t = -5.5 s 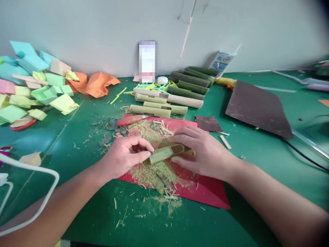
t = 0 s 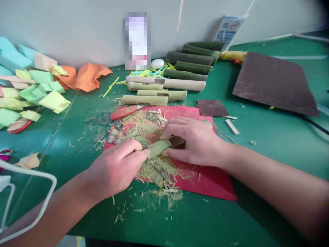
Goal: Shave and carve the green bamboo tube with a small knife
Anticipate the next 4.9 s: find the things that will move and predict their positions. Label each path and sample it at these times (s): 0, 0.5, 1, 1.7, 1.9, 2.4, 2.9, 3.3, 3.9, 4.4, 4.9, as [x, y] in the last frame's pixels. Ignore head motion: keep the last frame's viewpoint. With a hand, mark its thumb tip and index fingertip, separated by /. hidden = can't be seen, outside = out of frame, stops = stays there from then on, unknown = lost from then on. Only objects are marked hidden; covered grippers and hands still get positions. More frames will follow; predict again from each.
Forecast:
small dark sandpaper scrap: [144, 148] [148, 148] [148, 147] [154, 144] [154, 144] [151, 145] [164, 140] [164, 139] [148, 148] [158, 141] [167, 137]
left hand: [144, 157]/[151, 157] [146, 150]/[152, 143] [147, 149]/[153, 145] [156, 146]/[157, 145] [156, 148]/[157, 146] [156, 146]/[156, 144] [162, 144]/[162, 144] [160, 144]/[160, 143] [153, 148]/[153, 146] [159, 144]/[159, 142] [166, 141]/[165, 141]
right hand: [166, 151]/[167, 143] [165, 150]/[169, 144] [165, 151]/[170, 142] [165, 152]/[169, 142] [165, 152]/[169, 142] [166, 151]/[169, 142] [168, 149]/[161, 125] [167, 149]/[159, 123] [166, 150]/[158, 123] [167, 149]/[157, 123] [166, 149]/[158, 120]

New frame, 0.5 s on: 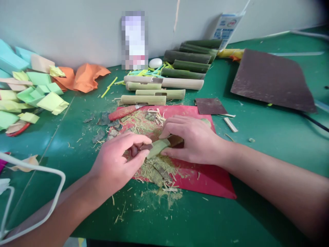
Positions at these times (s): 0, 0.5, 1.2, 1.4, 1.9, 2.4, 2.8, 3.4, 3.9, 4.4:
small dark sandpaper scrap: [146, 148] [146, 147] [152, 144] [152, 144] [149, 145] [162, 139] [161, 139] [146, 148] [156, 140] [164, 136]
left hand: [144, 150]/[150, 143] [145, 149]/[150, 145] [154, 146]/[155, 144] [154, 147]/[154, 146] [153, 146]/[154, 144] [159, 144]/[159, 143] [157, 144]/[158, 142] [151, 147]/[151, 146] [157, 143]/[156, 142] [164, 140]/[163, 140]
right hand: [163, 150]/[167, 143] [163, 150]/[168, 142] [163, 151]/[167, 142] [163, 151]/[167, 142] [164, 150]/[167, 141] [166, 148]/[158, 125] [165, 148]/[156, 122] [164, 149]/[155, 123] [165, 148]/[155, 123] [164, 149]/[155, 119]

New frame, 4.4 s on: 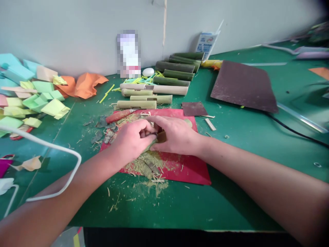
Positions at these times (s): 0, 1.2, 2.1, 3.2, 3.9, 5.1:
notched green bamboo tube: [163, 137] [164, 136] [163, 137] [164, 139] [163, 146] [154, 155]
small dark sandpaper scrap: [153, 134] [125, 124] [136, 141] [131, 142] [132, 139] [133, 133]
left hand: [153, 138]/[152, 138] [126, 126]/[128, 122] [134, 141]/[140, 138] [129, 143]/[134, 142] [134, 142]/[135, 136] [134, 134]/[137, 131]
right hand: [154, 145]/[146, 121] [158, 144]/[155, 128] [155, 148]/[149, 137] [150, 145]/[149, 138] [156, 146]/[158, 143] [148, 149]/[151, 147]

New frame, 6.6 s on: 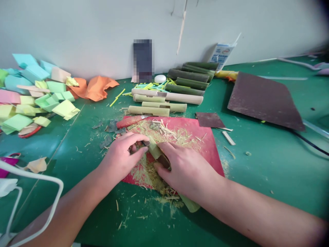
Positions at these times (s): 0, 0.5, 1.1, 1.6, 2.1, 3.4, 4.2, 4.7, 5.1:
small dark sandpaper scrap: [145, 144] [145, 143] [144, 143] [145, 142] [146, 141] [144, 139] [145, 147] [148, 154] [144, 146]
left hand: [146, 149]/[150, 141] [146, 144]/[149, 141] [145, 145]/[148, 141] [146, 143]/[149, 141] [148, 144]/[149, 147] [150, 142]/[151, 147] [146, 145]/[147, 148] [148, 147]/[149, 150] [148, 145]/[146, 150]

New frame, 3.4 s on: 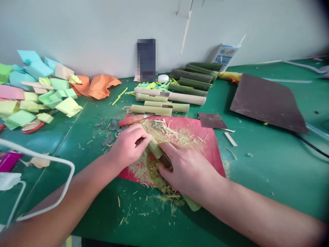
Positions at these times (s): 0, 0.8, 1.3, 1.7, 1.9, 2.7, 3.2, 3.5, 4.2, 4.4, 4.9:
small dark sandpaper scrap: [147, 139] [147, 146] [150, 153] [147, 145] [143, 138] [143, 135] [141, 131] [142, 134] [145, 138] stops
left hand: [152, 142]/[153, 146] [149, 145]/[150, 148] [151, 146]/[151, 149] [150, 145]/[149, 150] [147, 141]/[147, 143] [144, 137]/[144, 137] [142, 133]/[142, 132] [144, 137]/[143, 135] [146, 140]/[146, 134] [146, 141]/[146, 136] [146, 142]/[146, 138]

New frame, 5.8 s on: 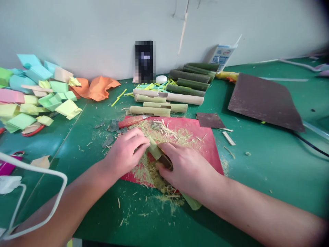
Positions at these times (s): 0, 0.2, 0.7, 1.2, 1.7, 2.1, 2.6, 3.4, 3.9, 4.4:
notched green bamboo tube: [170, 167] [171, 166] [170, 166] [170, 166] [169, 166] [169, 167] [169, 167] [174, 150] [174, 153] [174, 147]
small dark sandpaper scrap: [146, 143] [145, 141] [145, 142] [149, 146] [147, 143] [153, 149] [141, 140] [134, 130] [134, 130] [132, 128]
left hand: [147, 141]/[150, 142] [147, 141]/[150, 144] [148, 141]/[149, 145] [148, 142]/[150, 145] [150, 143]/[151, 146] [152, 145]/[151, 150] [145, 140]/[147, 137] [138, 132]/[140, 128] [138, 131]/[140, 128] [135, 130]/[136, 125]
right hand: [164, 161]/[163, 158] [164, 161]/[163, 157] [164, 161]/[164, 158] [164, 160]/[164, 158] [163, 161]/[163, 158] [164, 161]/[162, 158] [161, 163]/[165, 158] [174, 152]/[178, 149] [170, 153]/[177, 152] [172, 147]/[174, 146]

